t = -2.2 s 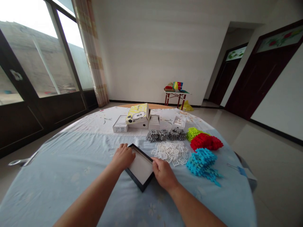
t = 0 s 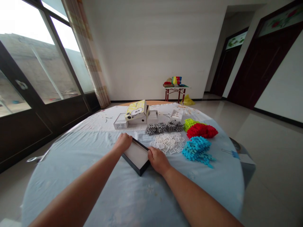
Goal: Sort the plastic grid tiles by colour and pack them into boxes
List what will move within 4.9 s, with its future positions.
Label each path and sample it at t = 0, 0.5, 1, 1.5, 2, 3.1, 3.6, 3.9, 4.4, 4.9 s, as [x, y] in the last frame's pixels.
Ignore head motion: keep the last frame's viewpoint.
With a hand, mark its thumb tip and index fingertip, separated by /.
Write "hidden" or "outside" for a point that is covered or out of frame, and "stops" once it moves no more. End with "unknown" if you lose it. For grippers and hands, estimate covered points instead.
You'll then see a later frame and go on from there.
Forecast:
left hand: [129, 137]/[129, 140] [133, 143]/[131, 143] [134, 142]/[132, 144] [133, 143]/[132, 143] [134, 143]/[132, 143] [133, 142]/[131, 143] [129, 138]/[129, 140] [126, 137]/[126, 140] [131, 143]/[129, 145] [131, 142]/[128, 143]

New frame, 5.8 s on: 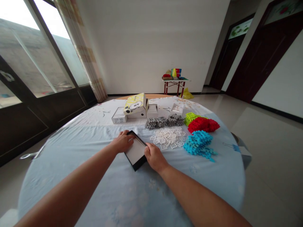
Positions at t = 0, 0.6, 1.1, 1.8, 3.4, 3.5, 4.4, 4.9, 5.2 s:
shallow black cardboard box: [134, 151] [135, 151] [134, 138] [131, 153] [142, 138] [142, 138] [144, 137] [143, 138] [142, 138]
flat white box insert: [135, 150] [135, 150] hidden hidden [139, 140] [140, 140] [142, 139] [139, 141] [138, 142]
left hand: [133, 141]/[136, 137] [132, 143]/[132, 141] [123, 138]/[125, 133] [105, 141]/[114, 141] [126, 138]/[125, 131] [120, 138]/[120, 130] [116, 138]/[121, 133] [121, 138]/[124, 132] [122, 138]/[124, 132]
right hand: [147, 148]/[143, 143] [147, 148]/[143, 143] [143, 152]/[138, 142] [135, 169]/[137, 145] [155, 137]/[146, 137] unknown

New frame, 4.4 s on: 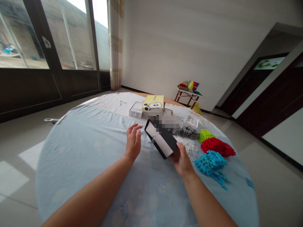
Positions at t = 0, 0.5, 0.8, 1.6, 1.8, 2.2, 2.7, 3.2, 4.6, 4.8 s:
shallow black cardboard box: [161, 138] [159, 139] [158, 138] [160, 141] [158, 143] [151, 147] [148, 148] stops
flat white box insert: [159, 140] [157, 141] [155, 141] [155, 141] [154, 140] [125, 114] [135, 127] stops
bunch of white grid tiles: hidden hidden hidden hidden hidden hidden hidden hidden [184, 138] [172, 131]
left hand: [138, 131]/[143, 128] [142, 132]/[145, 128] [143, 133]/[145, 127] [143, 128]/[141, 132] [143, 127]/[140, 131] [111, 111]/[110, 112] [125, 119]/[125, 120] [135, 129]/[135, 132] stops

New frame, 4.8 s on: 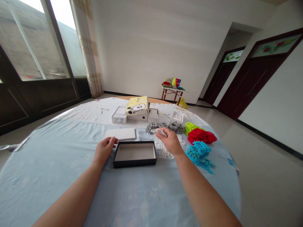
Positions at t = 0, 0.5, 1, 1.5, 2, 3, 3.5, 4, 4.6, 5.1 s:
bunch of white grid tiles: [159, 131] [135, 154] [135, 154] [135, 154] [135, 154] hidden hidden hidden hidden hidden
bunch of white grid tiles: hidden hidden hidden [165, 144] [170, 138] hidden hidden hidden hidden hidden
bunch of white grid tiles: hidden hidden hidden hidden hidden hidden [168, 150] [165, 151] [154, 138] [133, 152]
right hand: [158, 134]/[156, 131] [156, 137]/[153, 131] [164, 152]/[165, 140] [165, 148]/[163, 141] [169, 139]/[166, 133] [166, 148]/[164, 140] [168, 157]/[165, 146] [167, 157]/[164, 150] [155, 142]/[151, 135] [160, 155]/[158, 143]

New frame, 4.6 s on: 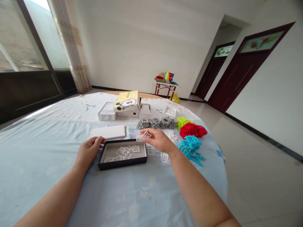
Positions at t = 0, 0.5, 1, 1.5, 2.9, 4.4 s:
bunch of white grid tiles: [143, 136] [122, 151] [122, 151] [122, 151] hidden hidden
bunch of white grid tiles: hidden hidden hidden hidden [147, 136] [153, 140]
right hand: [144, 140]/[141, 133] [151, 152]/[149, 140] [150, 153]/[149, 143] [148, 149]/[148, 141] [144, 138]/[143, 133] [153, 143]/[151, 139]

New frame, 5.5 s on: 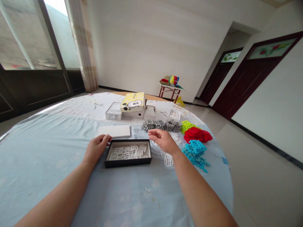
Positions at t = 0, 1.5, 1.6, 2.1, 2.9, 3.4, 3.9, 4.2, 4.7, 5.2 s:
bunch of white grid tiles: hidden [163, 154] [164, 153] [144, 140] hidden hidden hidden hidden hidden hidden
white grid tile: [169, 163] [169, 163] [169, 163] [169, 163] [167, 161] [169, 160] [167, 149] [146, 136] hidden hidden
right hand: [150, 138]/[148, 132] [163, 159]/[161, 154] [164, 157]/[162, 155] [144, 144]/[142, 136] [168, 166]/[163, 150] [169, 167]/[164, 156] [166, 153]/[163, 149] [144, 135]/[142, 132] [156, 148]/[155, 143] [159, 160]/[159, 156]

